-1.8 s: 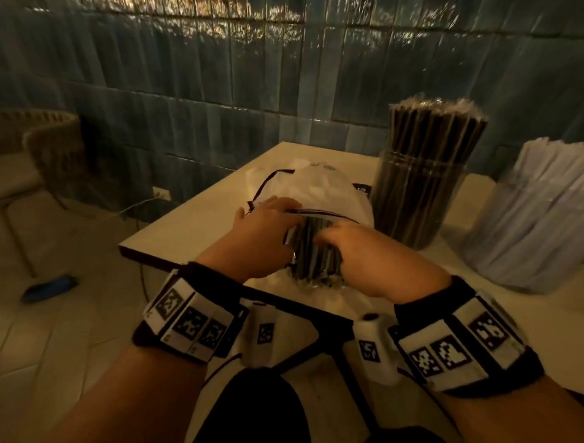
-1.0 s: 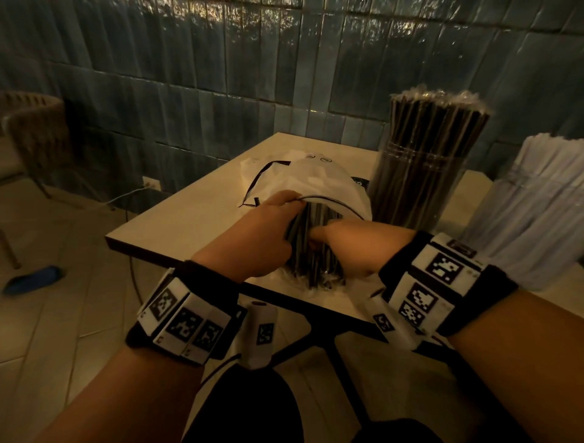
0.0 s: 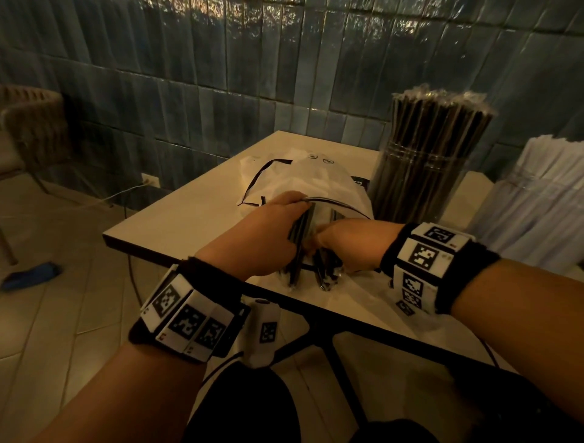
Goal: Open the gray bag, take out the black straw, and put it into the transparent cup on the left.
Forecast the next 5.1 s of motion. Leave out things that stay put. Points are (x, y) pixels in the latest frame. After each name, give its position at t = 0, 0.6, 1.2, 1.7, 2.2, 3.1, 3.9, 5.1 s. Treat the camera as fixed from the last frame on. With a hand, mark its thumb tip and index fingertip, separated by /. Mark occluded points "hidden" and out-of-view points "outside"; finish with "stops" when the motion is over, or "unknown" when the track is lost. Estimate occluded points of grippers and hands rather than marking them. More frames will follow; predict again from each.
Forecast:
gray plastic bag with black zip edge: (324, 194) (321, 198) (345, 217) (386, 215) stops
bunch of wrapped black straws: (321, 251) (327, 246) (382, 171) (398, 146) (422, 133) (474, 88) (515, 32) (438, 119)
left hand: (298, 240)/(315, 205) (305, 255)/(325, 228) (341, 265)/(341, 199) (391, 224)/(384, 134) (423, 164)/(437, 147) (483, 99)/(487, 70) (418, 198)/(428, 149) (422, 190)/(426, 163)
right hand: (333, 260)/(299, 250) (332, 250)/(305, 250) (355, 178)/(354, 169) (384, 127)/(386, 126) (400, 103)/(434, 36) (466, 45)/(462, 33) outside (433, 105)/(446, 93)

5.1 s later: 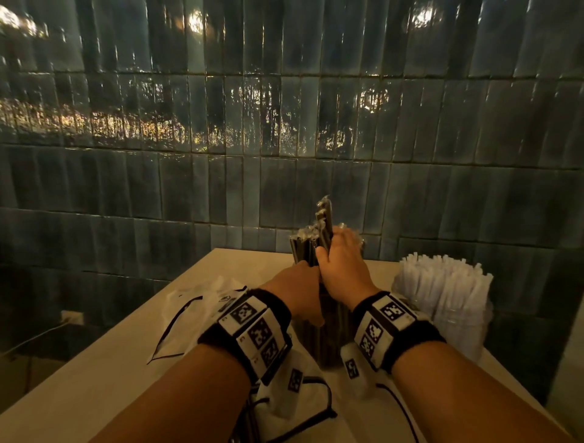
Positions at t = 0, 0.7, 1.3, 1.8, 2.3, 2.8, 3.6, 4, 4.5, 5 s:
gray plastic bag with black zip edge: (287, 365) (287, 365) (287, 365) (287, 365) (287, 365) (287, 365) (211, 361) (206, 360) (204, 358) (205, 368)
bunch of wrapped black straws: (326, 251) (325, 275) hidden hidden hidden hidden hidden hidden hidden hidden
bunch of wrapped black straws: hidden hidden hidden hidden hidden outside (227, 441) (231, 437) (232, 418) (235, 343)
left hand: (325, 320)/(325, 290) (323, 326)/(326, 280) (327, 331)/(328, 282) (326, 328)/(327, 282) (328, 334)/(335, 285) (260, 379)/(258, 361) outside/(205, 379) outside/(191, 406) outside/(209, 416) outside/(215, 415)
right hand: (318, 243)/(328, 230) (316, 244)/(326, 224) (300, 232)/(299, 224) (310, 239)/(305, 234) (312, 251)/(302, 244) (277, 403)/(259, 416) (250, 425)/(201, 416) (237, 439)/(198, 433) (233, 424)/(203, 429) (220, 353)/(217, 345)

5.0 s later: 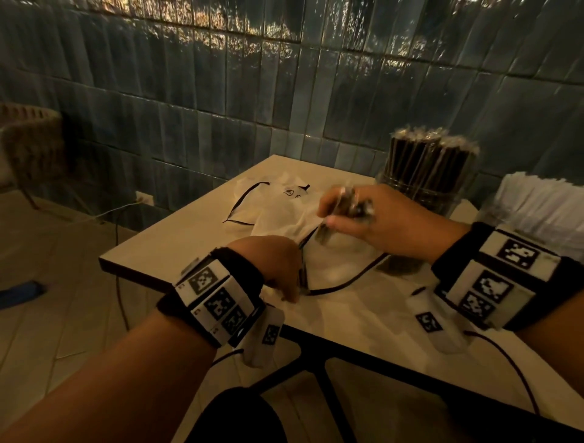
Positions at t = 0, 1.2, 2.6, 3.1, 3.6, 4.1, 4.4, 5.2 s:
gray plastic bag with black zip edge: (301, 233) (318, 203) stops
bunch of wrapped black straws: (343, 212) (405, 167) (500, 83) (446, 123) (429, 144) (420, 158) (426, 152) hidden
left hand: (298, 298)/(294, 278) (378, 203)/(372, 136) (405, 211)/(421, 189) (403, 201)/(413, 190) (418, 203)/(426, 197) (414, 204)/(423, 198) (406, 202)/(416, 189) (419, 202)/(415, 201)
right hand: (323, 220)/(317, 215) (380, 153)/(379, 156) (455, 92)/(470, 90) (419, 119)/(431, 117) (418, 119)/(447, 91) (408, 155)/(419, 142) (418, 98)/(457, 43) (403, 114)/(406, 143)

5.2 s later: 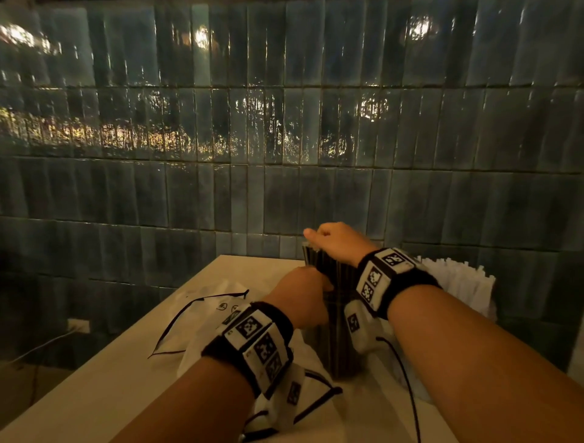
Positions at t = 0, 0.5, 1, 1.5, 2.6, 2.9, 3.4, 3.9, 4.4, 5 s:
gray plastic bag with black zip edge: (224, 340) (224, 340) (224, 340) (224, 340) (233, 353) (229, 357) (229, 334) stops
bunch of wrapped black straws: hidden hidden (224, 429) (224, 429) (223, 413) (228, 370) (269, 304) (303, 308) (321, 292) (344, 220)
left hand: (333, 303)/(331, 301) (329, 308)/(335, 298) (321, 317)/(320, 298) (225, 391)/(226, 375) (200, 372)/(221, 335) (204, 373)/(220, 341) (256, 374)/(247, 316) (329, 328)/(333, 308) (336, 293)/(346, 290) (341, 338)/(341, 287)
right hand: (301, 228)/(314, 248) (308, 242)/(305, 240) (314, 271)/(304, 276) (264, 394)/(248, 403) (226, 420)/(212, 415) (220, 388)/(217, 377) (263, 275)/(270, 273) (287, 250)/(310, 188) (297, 269)/(307, 232) (321, 203)/(322, 199)

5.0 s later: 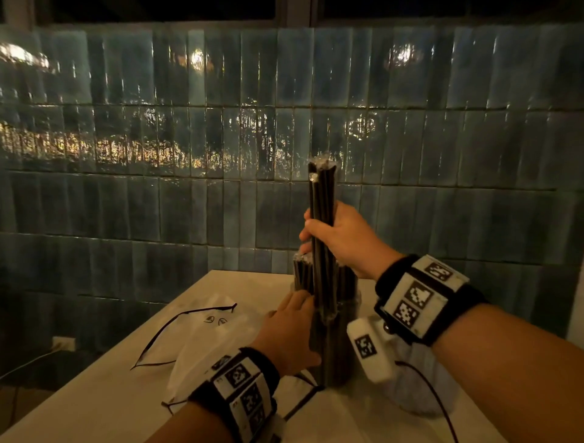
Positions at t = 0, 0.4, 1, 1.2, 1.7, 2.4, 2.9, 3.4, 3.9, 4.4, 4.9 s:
bunch of wrapped black straws: (324, 239) (331, 221) (326, 240) (326, 246) (321, 258) (319, 268) (317, 283) (318, 286) hidden hidden hidden
left hand: (326, 352)/(326, 302) (315, 342)/(324, 301) (312, 335)/(322, 300) (315, 335)/(323, 298) (326, 338)/(328, 302) (318, 331)/(324, 301) (319, 326)/(325, 305) (317, 334)/(323, 302) (327, 329)/(331, 307) (317, 324)/(327, 303) (322, 332)/(324, 316)
right hand: (304, 221)/(305, 218) (317, 203)/(318, 198) (311, 222)/(316, 215) (315, 230)/(322, 231) (313, 255)/(331, 244) (319, 224)/(318, 206) (314, 268)/(313, 251) (308, 219)/(316, 184) (304, 269)/(302, 254) (287, 258)/(295, 252) (292, 257)/(294, 259)

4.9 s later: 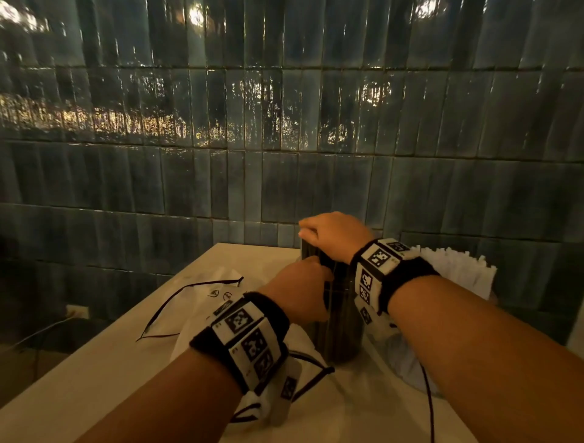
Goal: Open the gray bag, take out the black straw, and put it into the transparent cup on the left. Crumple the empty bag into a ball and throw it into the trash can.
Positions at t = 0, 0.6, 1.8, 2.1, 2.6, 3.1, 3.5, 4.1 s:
gray plastic bag with black zip edge: (217, 324) (217, 324) (201, 243) (194, 245) (200, 259) (189, 239) (219, 259) (251, 288)
gray plastic bag with black zip edge: (174, 309) (174, 309) (174, 309) (174, 302) (191, 296) (195, 303) (179, 305) hidden
left hand: (331, 308)/(333, 291) (275, 288)/(276, 269) (183, 231)/(183, 221) (178, 232)/(179, 223) (186, 248)/(186, 234) (178, 229)/(176, 211) (241, 264)/(248, 245) (265, 291)/(273, 275)
right hand: (300, 229)/(302, 231) (275, 315)/(275, 299) (230, 281)/(230, 279) (208, 299)/(213, 274) (212, 303)/(215, 295) (237, 312)/(233, 307) (240, 266)/(231, 257) (317, 280)/(307, 262)

